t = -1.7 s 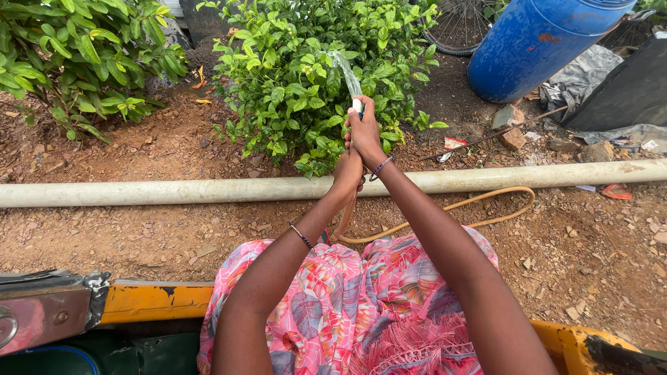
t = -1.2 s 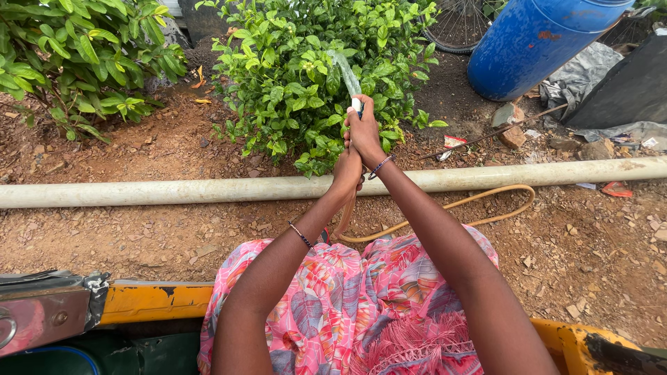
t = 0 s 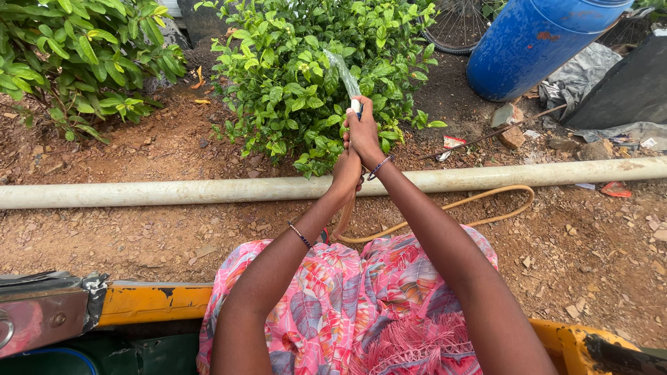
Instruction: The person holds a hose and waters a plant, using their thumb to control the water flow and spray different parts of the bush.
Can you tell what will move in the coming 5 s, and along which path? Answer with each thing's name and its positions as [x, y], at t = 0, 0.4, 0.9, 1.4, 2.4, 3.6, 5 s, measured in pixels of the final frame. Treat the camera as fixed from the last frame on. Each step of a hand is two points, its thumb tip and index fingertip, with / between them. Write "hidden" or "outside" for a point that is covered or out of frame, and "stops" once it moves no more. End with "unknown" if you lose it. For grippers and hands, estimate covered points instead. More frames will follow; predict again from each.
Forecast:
tan garden hose with white nozzle: [355, 105] [355, 106] [381, 97] [380, 83] [360, 98] [363, 103] [360, 98]
left hand: [351, 143]/[363, 159] [351, 143]/[364, 161] [357, 129]/[359, 133] [358, 129]/[363, 132] [352, 137]/[358, 145] [351, 141]/[360, 154] [353, 142]/[355, 141]
right hand: [350, 113]/[353, 101] [349, 112]/[353, 101] [372, 97]/[382, 87] [369, 87]/[380, 75] [352, 102]/[359, 91] [353, 107]/[363, 96] [352, 103]/[359, 91]

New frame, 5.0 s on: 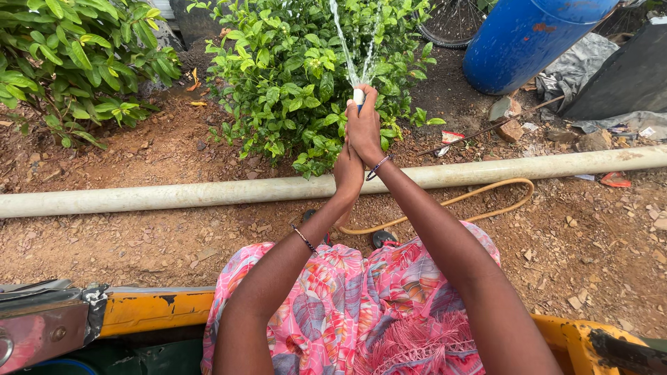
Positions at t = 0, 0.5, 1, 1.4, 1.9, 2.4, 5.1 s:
left hand: [352, 141]/[354, 139] [351, 142]/[352, 140] [350, 143]/[353, 143] [349, 142]/[356, 150] [349, 143]/[355, 146] [350, 144]/[354, 154] outside

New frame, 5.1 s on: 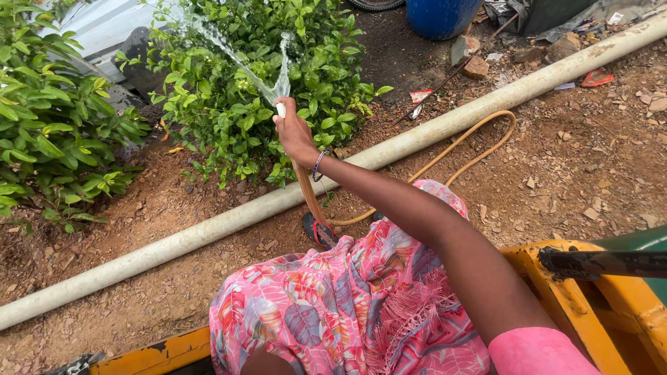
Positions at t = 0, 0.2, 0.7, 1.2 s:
left hand: [355, 370]/outside [353, 371]/outside [273, 249]/[244, 280] [283, 150]/[302, 152]

